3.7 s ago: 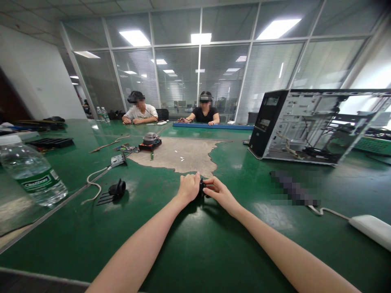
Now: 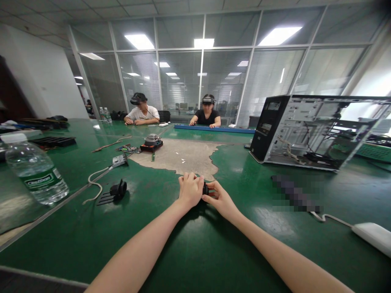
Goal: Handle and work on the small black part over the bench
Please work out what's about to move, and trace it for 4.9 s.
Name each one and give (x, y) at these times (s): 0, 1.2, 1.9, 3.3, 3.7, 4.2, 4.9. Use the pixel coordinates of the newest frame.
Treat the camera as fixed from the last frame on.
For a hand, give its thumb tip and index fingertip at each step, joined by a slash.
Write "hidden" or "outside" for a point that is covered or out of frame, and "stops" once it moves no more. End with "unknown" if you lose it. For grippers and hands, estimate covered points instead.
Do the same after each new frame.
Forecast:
left hand: (203, 178)/(202, 183) (208, 205)/(208, 186) stops

